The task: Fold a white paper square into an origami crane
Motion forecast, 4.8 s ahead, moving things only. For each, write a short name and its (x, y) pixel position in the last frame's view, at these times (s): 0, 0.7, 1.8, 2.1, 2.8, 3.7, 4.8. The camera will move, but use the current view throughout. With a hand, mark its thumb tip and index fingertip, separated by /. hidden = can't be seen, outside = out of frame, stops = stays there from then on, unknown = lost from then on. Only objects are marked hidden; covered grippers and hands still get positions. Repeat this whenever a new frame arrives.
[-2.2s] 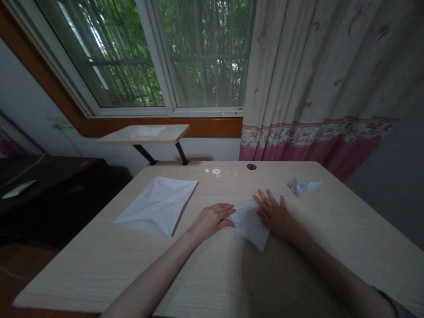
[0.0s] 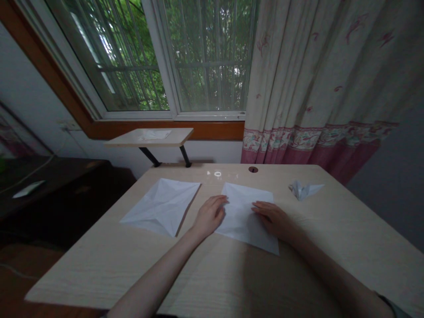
white paper square: (246, 215) (245, 211) (245, 204) (245, 203) (242, 203) (241, 206) (240, 209)
left hand: (222, 209)/(230, 203) (237, 233)/(238, 218) (233, 214)/(233, 216) (232, 213)/(232, 215) (232, 216)/(234, 209) (238, 227)/(241, 218) (240, 234)/(249, 223)
right hand: (261, 215)/(251, 210) (257, 214)/(250, 204) (273, 219)/(257, 213) (262, 214)/(264, 213) (262, 207)/(264, 195) (258, 212)/(267, 191) (258, 210)/(261, 192)

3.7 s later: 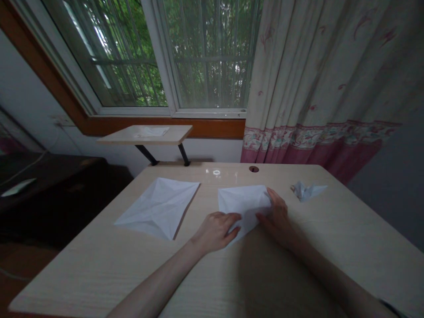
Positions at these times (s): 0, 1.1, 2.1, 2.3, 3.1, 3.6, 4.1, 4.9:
white paper square: (242, 208) (241, 211) (234, 205) (233, 205) (233, 205) (232, 205) stops
left hand: (239, 229)/(242, 219) (240, 236)/(249, 225) (235, 228)/(240, 222) (235, 227)/(240, 222) (236, 228)/(241, 219) (236, 228)/(241, 219) stops
right hand: (259, 214)/(269, 191) (260, 211)/(263, 193) (260, 219)/(249, 218) (261, 218)/(249, 217) (262, 218)/(250, 215) (254, 212)/(255, 219) (251, 209)/(255, 212) (252, 210)/(256, 216)

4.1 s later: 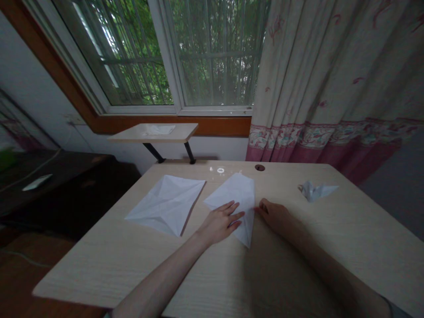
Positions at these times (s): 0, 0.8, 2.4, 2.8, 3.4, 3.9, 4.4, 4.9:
right hand: (258, 208)/(261, 211) (258, 209)/(263, 215) (254, 232)/(258, 236) unknown

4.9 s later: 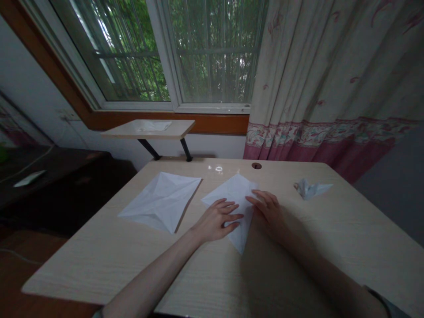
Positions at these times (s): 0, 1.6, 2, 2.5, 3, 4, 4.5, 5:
left hand: (238, 225)/(244, 218) (245, 254)/(247, 222) (239, 222)/(239, 212) (231, 208)/(230, 198) (236, 219)/(244, 214) (231, 211)/(239, 205) (228, 209)/(238, 205) (230, 212)/(237, 205)
right hand: (257, 207)/(248, 199) (257, 203)/(258, 204) (259, 201)/(256, 204) (259, 202)/(256, 208) (257, 203)/(256, 210) (254, 209)/(249, 211) (255, 212)/(248, 209) (256, 215)/(252, 217)

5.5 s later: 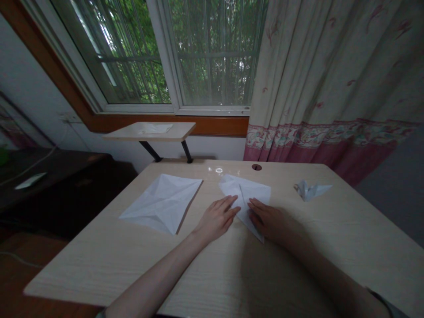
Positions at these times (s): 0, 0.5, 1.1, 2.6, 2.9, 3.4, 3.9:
white paper square: (247, 201) (254, 207) stops
left hand: (231, 217)/(241, 210) (239, 226)/(245, 217) (239, 227)/(246, 220) (236, 215)/(230, 215) (238, 219)/(231, 218) (241, 229)/(232, 222) (245, 243)/(236, 231)
right hand: (253, 215)/(247, 206) (259, 215)/(260, 219) (254, 211)/(256, 215) stops

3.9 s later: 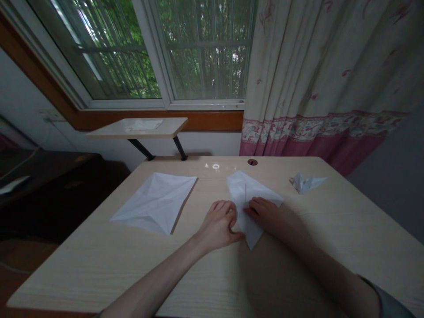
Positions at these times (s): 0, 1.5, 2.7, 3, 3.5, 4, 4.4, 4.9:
white paper square: (251, 203) (251, 203) (249, 203) (247, 202) (244, 201) (240, 200) (234, 196) (235, 194)
left hand: (242, 239)/(233, 227) (234, 215)/(237, 209) (228, 209)/(232, 199) (234, 215)/(240, 207) (235, 221)/(242, 217) (236, 214)/(239, 209) (238, 217)/(233, 203) (239, 224)/(234, 205)
right hand: (249, 209)/(251, 213) (249, 207)/(251, 213) (252, 205)/(245, 200) (252, 206)/(244, 198) (251, 205)/(243, 197) (254, 202)/(247, 192) (255, 201)/(249, 189) (248, 212)/(241, 201)

